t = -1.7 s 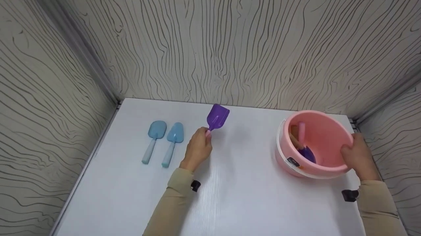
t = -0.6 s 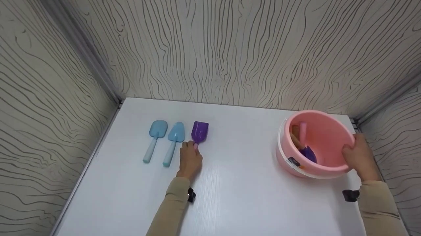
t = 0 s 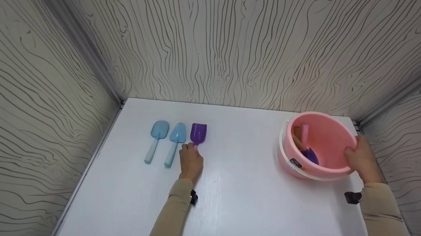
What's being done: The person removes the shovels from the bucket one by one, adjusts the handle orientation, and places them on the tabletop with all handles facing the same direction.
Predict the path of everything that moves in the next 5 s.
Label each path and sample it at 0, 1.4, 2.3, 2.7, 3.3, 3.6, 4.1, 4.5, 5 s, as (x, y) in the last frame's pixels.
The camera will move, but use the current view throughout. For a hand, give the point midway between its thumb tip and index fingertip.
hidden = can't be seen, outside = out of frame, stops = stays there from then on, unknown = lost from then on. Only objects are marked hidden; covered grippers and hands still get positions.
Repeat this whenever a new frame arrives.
dark blue shovel with wooden handle: (305, 151) (305, 151) (305, 151) (305, 151) (305, 151) (305, 151) (305, 151) (316, 154) (317, 152)
left hand: (201, 151) (211, 142) (292, 133) (317, 144) (314, 155) (310, 155) (309, 155) (308, 159) (311, 160)

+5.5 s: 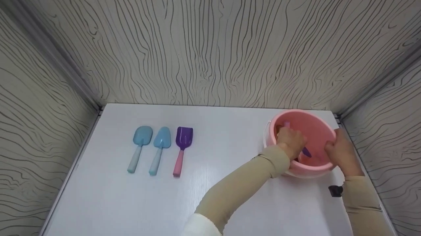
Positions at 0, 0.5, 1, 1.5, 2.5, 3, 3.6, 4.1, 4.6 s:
dark blue shovel with wooden handle: (305, 150) (302, 145) (299, 140) (290, 130) (241, 131) (223, 137) (207, 145) (204, 149) (203, 150)
left hand: (296, 150) (296, 146) (293, 145) (287, 139) (250, 137) (232, 145) (215, 152) (212, 154) (211, 155)

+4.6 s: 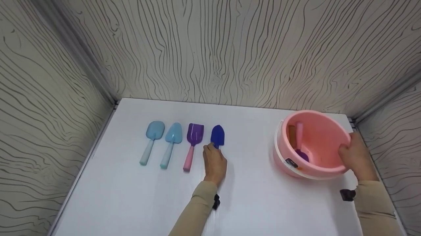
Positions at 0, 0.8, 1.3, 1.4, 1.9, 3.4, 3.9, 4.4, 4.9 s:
purple shovel with pink handle: (299, 146) (299, 146) (299, 146) (299, 146) (299, 146) (299, 146) (299, 146) (307, 153) (312, 152)
left hand: (221, 153) (221, 153) (239, 142) (246, 139) (280, 131) (314, 149) (311, 150) (309, 148) (308, 145)

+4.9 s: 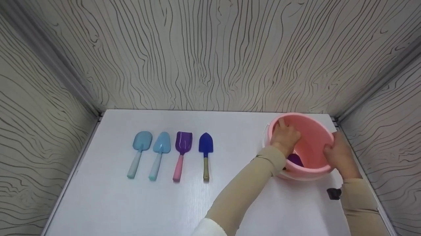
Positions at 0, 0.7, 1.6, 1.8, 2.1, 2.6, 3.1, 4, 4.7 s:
purple shovel with pink handle: (294, 157) (298, 158) (294, 150) (293, 148) (290, 144) (288, 137) (273, 125) (242, 132) (231, 145)
left hand: (295, 146) (284, 153) (286, 148) (286, 146) (287, 146) (286, 142) (273, 130) (248, 137) (240, 153)

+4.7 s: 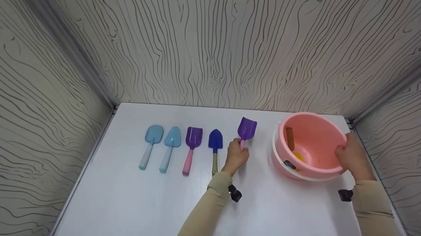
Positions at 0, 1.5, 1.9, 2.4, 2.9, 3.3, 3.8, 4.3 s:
purple shovel with pink handle: (243, 140) (239, 146) (238, 146) (239, 146) (243, 146) stops
left hand: (249, 150) (246, 159) (246, 158) (246, 158) (249, 149) (266, 133) (306, 135) (316, 143)

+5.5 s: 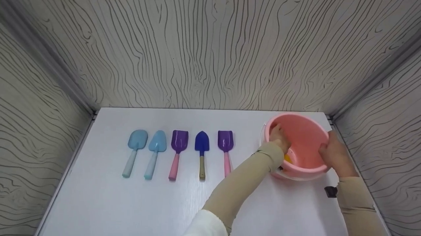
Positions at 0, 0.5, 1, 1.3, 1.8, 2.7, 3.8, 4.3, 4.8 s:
yellow shovel with wooden handle: (287, 157) (288, 157) (290, 156) (292, 153) (293, 141) (267, 113) (243, 128) (243, 140) (245, 150)

